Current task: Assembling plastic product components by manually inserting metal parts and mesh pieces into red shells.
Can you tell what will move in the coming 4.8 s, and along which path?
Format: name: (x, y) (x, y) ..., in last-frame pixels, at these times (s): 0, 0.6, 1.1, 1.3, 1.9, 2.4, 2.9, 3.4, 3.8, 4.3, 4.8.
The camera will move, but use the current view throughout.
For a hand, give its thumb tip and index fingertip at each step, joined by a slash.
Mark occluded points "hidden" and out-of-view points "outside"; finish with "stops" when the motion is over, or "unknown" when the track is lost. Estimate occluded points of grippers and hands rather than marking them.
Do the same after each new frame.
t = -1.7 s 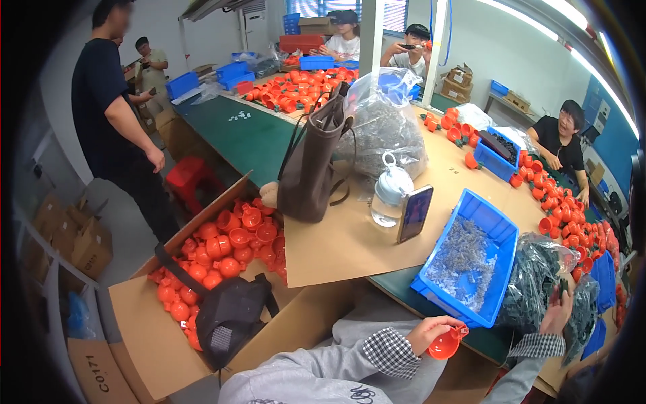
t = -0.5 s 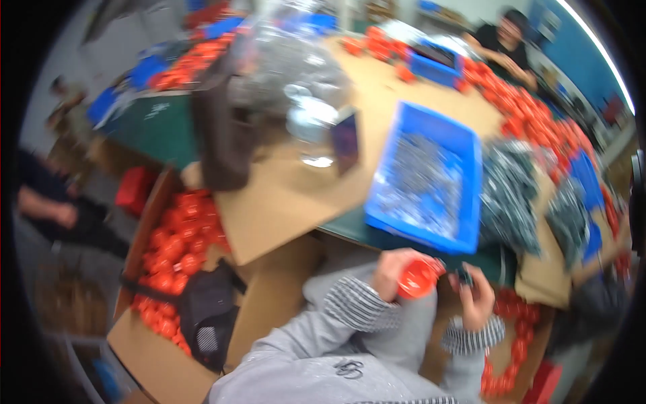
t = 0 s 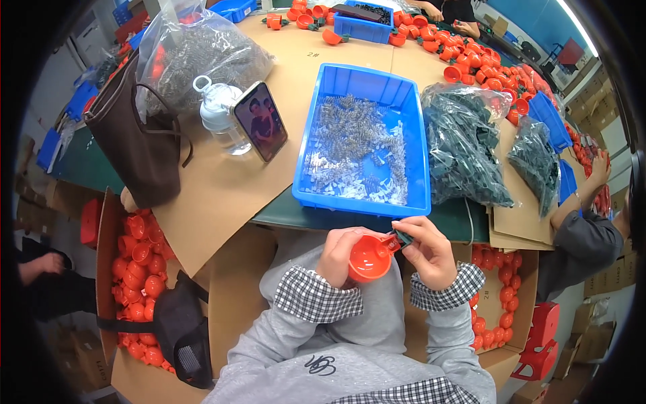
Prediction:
red plastic cup shell: (369, 259) (372, 258) (369, 259) (369, 252) (373, 250) (360, 242) (367, 244) (366, 257) (455, 107) hidden hidden
dark green plastic connector: (403, 238) (399, 239) (392, 248) (396, 249) (404, 252) (403, 254) (401, 255) (400, 257) (485, 122) hidden hidden
left hand: (357, 231)/(383, 239) (360, 232)/(384, 237) (359, 231)/(375, 239) (359, 224)/(374, 235) (385, 253)/(379, 223) (381, 247)/(369, 238) (388, 258)/(376, 235) (380, 276)/(369, 226) (176, 258)/(181, 256) (163, 235)/(155, 238) (168, 236)/(162, 243)
right hand: (407, 246)/(399, 224) (403, 248)/(394, 226) (395, 260)/(383, 235) (387, 263)/(385, 234) (390, 261)/(388, 239) (384, 253)/(377, 235) (390, 254)/(384, 240) (394, 265)/(391, 244) (479, 127)/(479, 110) (515, 312)/(512, 278) outside

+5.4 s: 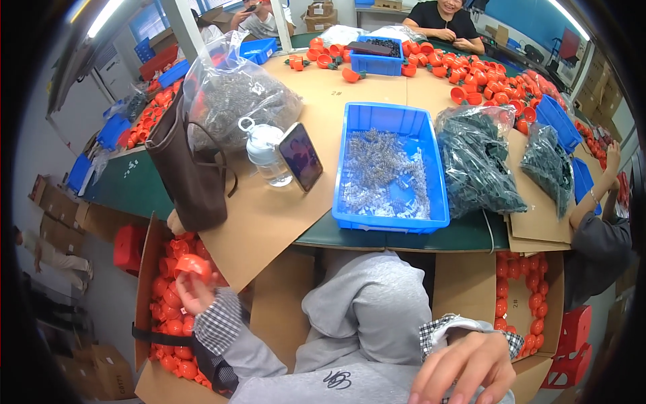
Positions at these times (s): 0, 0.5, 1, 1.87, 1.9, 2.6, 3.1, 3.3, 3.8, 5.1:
red plastic cup shell: (194, 268) (383, 273) (393, 280) (405, 265) (405, 265) (412, 264) (414, 265) (416, 267) (409, 273) (405, 271)
left hand: (190, 273)/(186, 270) (382, 282)/(374, 264) (388, 259)/(405, 253) (398, 242)/(410, 241) (399, 243)/(411, 242) (406, 244)/(414, 241) (406, 247)/(412, 240) (409, 252)/(414, 236) (411, 255)/(416, 244) (407, 240)/(411, 243)
right hand: outside (387, 301)/(390, 260) (415, 222)/(408, 208) (408, 186)/(406, 175) (414, 192)/(412, 182) (433, 241)/(431, 238) (430, 242)/(431, 234) (428, 248)/(430, 236) (418, 196)/(417, 190) (398, 193)/(399, 187)

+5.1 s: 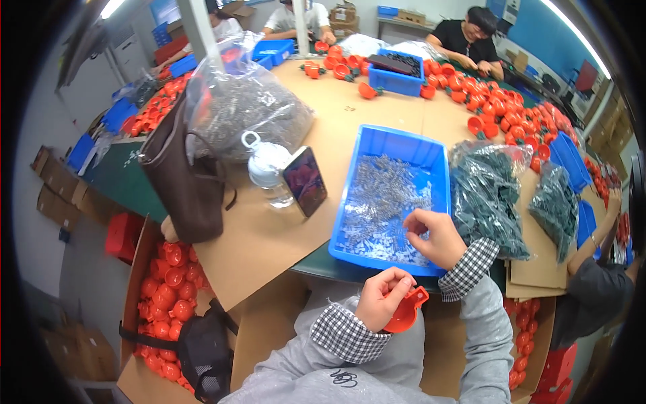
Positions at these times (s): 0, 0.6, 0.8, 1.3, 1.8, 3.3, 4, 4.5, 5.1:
red plastic cup shell: (403, 312) (420, 306) (422, 304) (416, 329) (416, 325) (414, 323) (398, 315) (406, 310) (397, 295)
small metal spring: hidden hidden (421, 218) (433, 278) (430, 283) hidden hidden (408, 269) (415, 255)
left hand: (409, 281)/(413, 285) (415, 281)/(428, 281) (415, 282)/(426, 278) (424, 300)/(429, 296) (426, 289)/(431, 300) (418, 292)/(423, 290) (405, 275)/(411, 283) (409, 273)/(412, 267) (403, 251)/(418, 271)
right hand: (408, 231)/(410, 224) (408, 230)/(410, 224) (423, 229)/(425, 224) (442, 278)/(442, 268) (438, 285)/(436, 277) (417, 242)/(415, 233) (419, 280)/(416, 272) (421, 271)/(423, 263) (421, 260)/(422, 250)

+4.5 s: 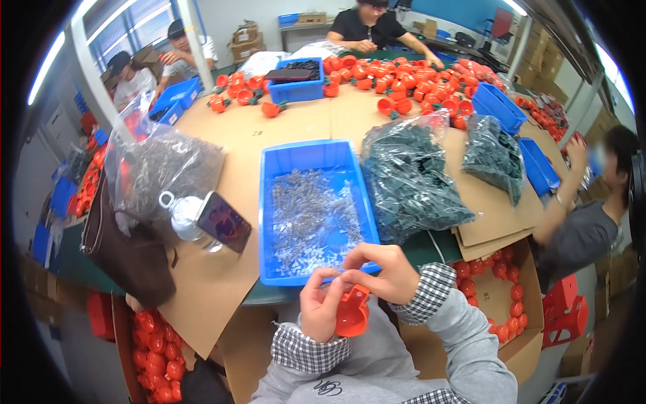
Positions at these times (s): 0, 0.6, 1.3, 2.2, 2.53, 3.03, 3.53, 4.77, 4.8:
red plastic cup shell: (350, 315) (336, 305) (334, 302) (319, 300) (331, 306) (373, 316) (378, 314) (384, 294) (384, 294)
small metal spring: (336, 278) (336, 263) (333, 260) (332, 269) (331, 273) (398, 287) hidden hidden hidden
left hand: (339, 281)/(342, 274) (324, 263)/(346, 277) (324, 262)/(346, 277) (304, 262)/(324, 270) (319, 269)/(336, 277) (366, 291)/(375, 288) (371, 295)/(381, 285) (381, 285)/(387, 266) (380, 285)/(387, 267)
right hand: (348, 277)/(349, 268) (345, 267)/(342, 257) (342, 256)/(334, 249) (324, 248)/(319, 244) (343, 273)/(335, 269) (406, 294)/(403, 284) (391, 298)/(393, 289) (430, 153)/(434, 144) (432, 154)/(436, 144)

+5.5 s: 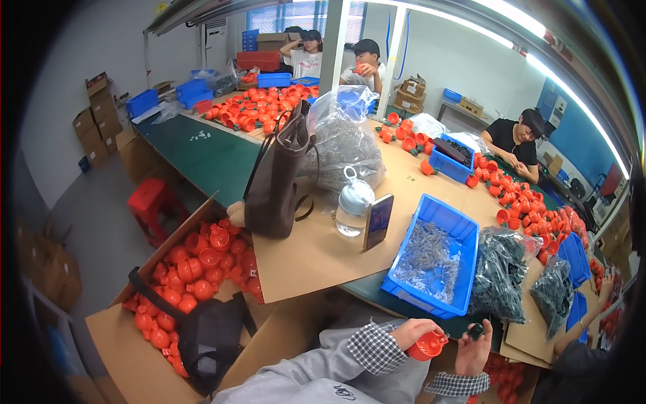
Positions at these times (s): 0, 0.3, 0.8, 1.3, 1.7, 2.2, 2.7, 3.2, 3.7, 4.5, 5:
red plastic cup shell: (426, 345) (415, 343) (415, 344) (415, 345) (416, 345) (416, 346) (406, 345) (390, 338) (397, 345) (400, 346) (403, 338)
dark green plastic connector: (475, 330) (449, 327) (445, 330) (442, 332) (443, 330) (445, 330) (438, 335) (424, 331) (424, 336) (419, 345) (422, 337)
left hand: (433, 326)/(442, 333) (422, 330)/(431, 331) (421, 326)/(430, 334) (422, 327)/(430, 335) (423, 328)/(430, 337) (423, 328)/(430, 337) (411, 324)/(424, 335) (390, 316)/(406, 327) (396, 327)/(409, 334) (397, 324)/(404, 329) (398, 322)/(404, 325)
right hand: (482, 336)/(483, 323) (456, 331)/(455, 320) (453, 333)/(450, 321) (450, 336)/(447, 325) (452, 335)/(448, 323) (453, 336)/(452, 322) (446, 340)/(446, 326) (425, 338)/(426, 322) (425, 342)/(424, 327) (423, 347)/(416, 337) (424, 341)/(420, 330)

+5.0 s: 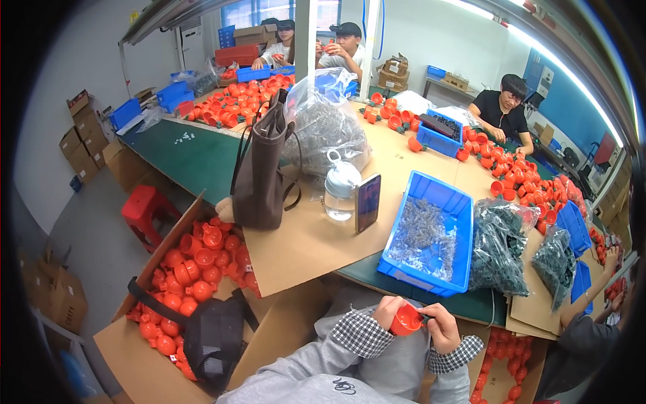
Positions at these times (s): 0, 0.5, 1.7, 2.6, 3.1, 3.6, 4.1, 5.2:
red plastic cup shell: (406, 320) (410, 321) (494, 180) hidden hidden hidden hidden hidden
dark green plastic connector: (425, 318) (433, 326) (504, 176) hidden hidden hidden hidden hidden
red plastic cup shell: hidden hidden hidden hidden (230, 262) (212, 266) (312, 287) (365, 355)
left hand: (400, 304)/(406, 307) (420, 322)/(422, 306) (272, 300)/(274, 295) (227, 271)/(219, 264) (247, 259)/(234, 256) (211, 269)/(204, 260) (316, 303)/(307, 274) (355, 322)/(364, 322)
right hand: (427, 322)/(422, 311) (422, 330)/(425, 314) (497, 195)/(498, 187) (415, 265)/(415, 259) (415, 256)/(416, 252) (416, 256)/(417, 253) (386, 298)/(385, 278) (319, 267)/(369, 205)

